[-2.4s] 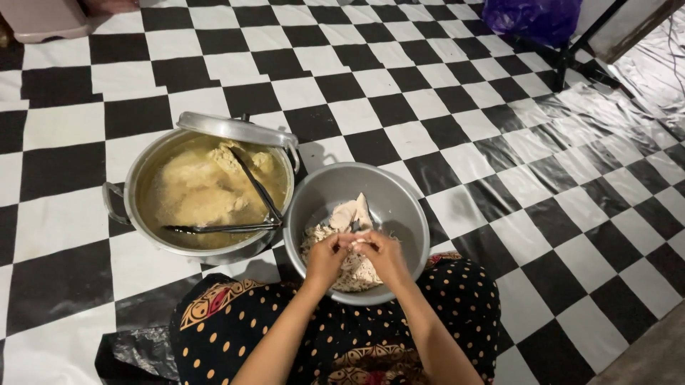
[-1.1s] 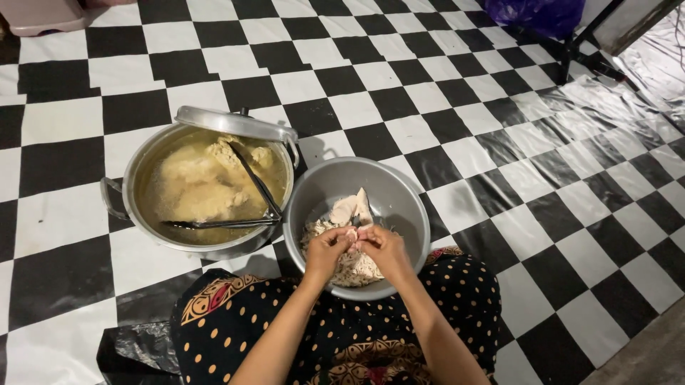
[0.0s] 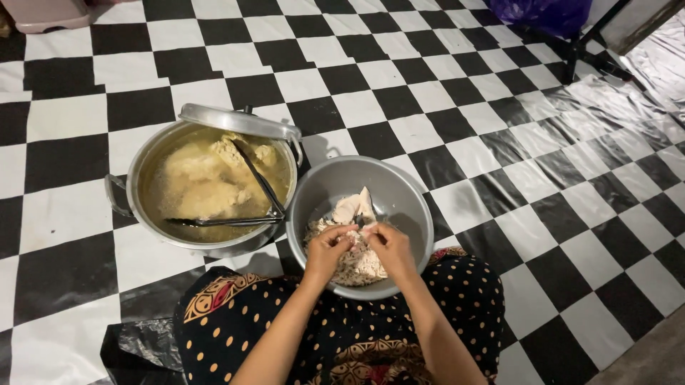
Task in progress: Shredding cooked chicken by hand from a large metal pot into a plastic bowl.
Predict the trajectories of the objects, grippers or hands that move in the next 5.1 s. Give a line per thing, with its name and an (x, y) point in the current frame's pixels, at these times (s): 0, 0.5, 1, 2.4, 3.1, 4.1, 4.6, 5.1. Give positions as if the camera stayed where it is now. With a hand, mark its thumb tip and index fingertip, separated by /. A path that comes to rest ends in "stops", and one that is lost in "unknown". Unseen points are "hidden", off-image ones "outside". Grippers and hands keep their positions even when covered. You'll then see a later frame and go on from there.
left hand: (352, 243)/(356, 230) (353, 244)/(352, 230) (352, 246)/(354, 234) (349, 243)/(352, 236) (351, 247)/(354, 235) (357, 238)/(359, 219) (347, 236)/(346, 237) (360, 221)/(357, 219)
right hand: (371, 238)/(368, 235) (371, 238)/(367, 234) (371, 240)/(369, 238) (363, 241)/(362, 235) (370, 236)/(365, 238) (369, 233)/(366, 229) (387, 241)/(387, 235) (386, 241)/(385, 244)

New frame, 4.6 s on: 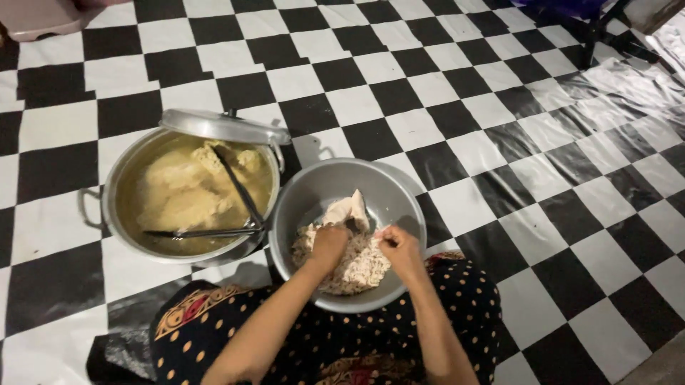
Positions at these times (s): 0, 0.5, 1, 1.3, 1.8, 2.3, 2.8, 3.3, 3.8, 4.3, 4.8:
small piece of cooked chicken: hidden (354, 219) (368, 238) (367, 246) (365, 248) (366, 246) (367, 250) (366, 249) (363, 250) (361, 246) (368, 251)
left hand: (342, 239)/(341, 240) (355, 223)/(352, 220) (362, 238)/(360, 229) (364, 250)/(360, 241) (364, 255)/(362, 247) (365, 253)/(359, 244) (366, 259)/(362, 249) (362, 259)/(357, 234) (363, 256)/(360, 234) (358, 254)/(360, 243) (367, 255)/(364, 251)
right hand: (379, 245)/(379, 239) (380, 245)/(379, 247) (374, 245)/(376, 236) (371, 255)/(370, 246) (377, 255)/(375, 249) (375, 253)/(374, 247) (377, 251)/(372, 247) (373, 257)/(374, 257) (371, 258)/(368, 252) (368, 258)/(363, 250) (375, 256)/(365, 238)

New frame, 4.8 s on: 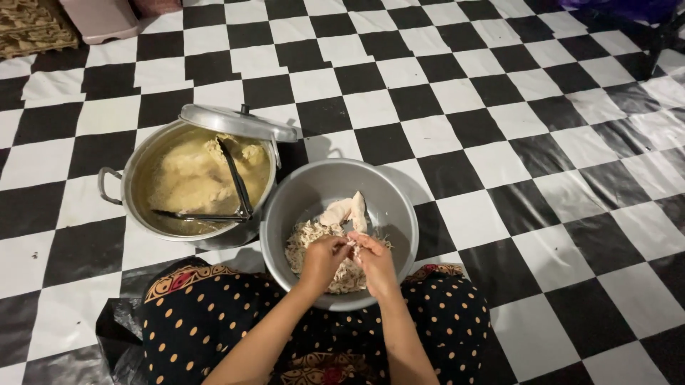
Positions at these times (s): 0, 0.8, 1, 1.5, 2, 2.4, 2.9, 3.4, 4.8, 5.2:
left hand: (350, 249)/(348, 246) (338, 246)/(342, 243) (342, 255)/(349, 242) (340, 253)/(340, 233) stops

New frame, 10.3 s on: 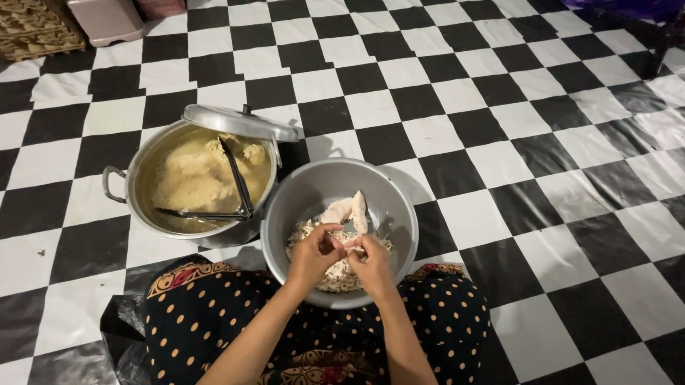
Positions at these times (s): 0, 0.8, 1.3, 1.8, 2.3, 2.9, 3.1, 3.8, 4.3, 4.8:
small piece of cooked chicken: (347, 245) (348, 230) (346, 228) hidden hidden hidden hidden hidden hidden hidden
pile of shredded chicken: (340, 274) (340, 274) (340, 274) (346, 251) (353, 250) (351, 259) (353, 247) (342, 258) (353, 256) (356, 247)
left hand: (346, 254)/(342, 232) (344, 243)/(343, 218) (343, 238)/(348, 211) (340, 262)/(336, 260) (317, 226)/(318, 224) (334, 233)/(343, 228) (328, 227)/(338, 215) (341, 228)/(345, 201) (340, 241)/(340, 240) (336, 235)/(336, 241)
right hand: (351, 254)/(349, 246) (360, 243)/(350, 233) (348, 237)/(346, 229) (358, 249)/(363, 242) (383, 238)/(386, 232) (373, 245)/(373, 244) (356, 267)/(355, 265) (350, 234)/(352, 222) (360, 243)/(365, 242) (380, 224)/(388, 219)

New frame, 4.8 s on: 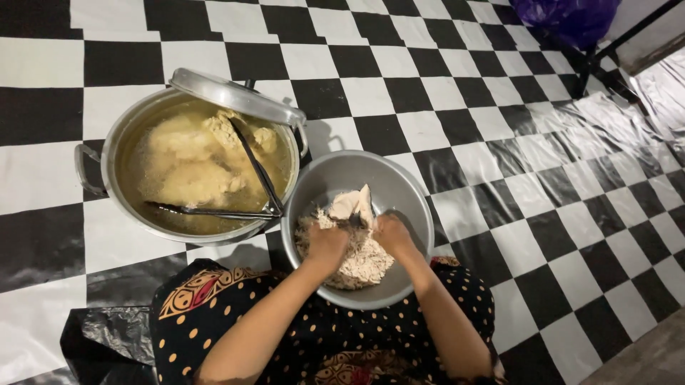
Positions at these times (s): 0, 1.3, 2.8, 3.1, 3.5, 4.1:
pile of shredded chicken: (355, 259) (353, 280) stops
long pointed chicken chunk: (365, 204) (365, 224) (375, 223) stops
short white chicken chunk: hidden (338, 221) (348, 242) stops
left hand: (337, 246)/(337, 252) (338, 229)/(338, 219) (353, 249)/(352, 239) (353, 249)/(350, 241) (351, 251)/(351, 246) (354, 254)/(352, 247)
right hand: (373, 234)/(379, 229) (384, 221)/(381, 223) (366, 251)/(367, 242) (372, 251)/(370, 246) (382, 248)/(376, 242) (362, 254)/(367, 247)

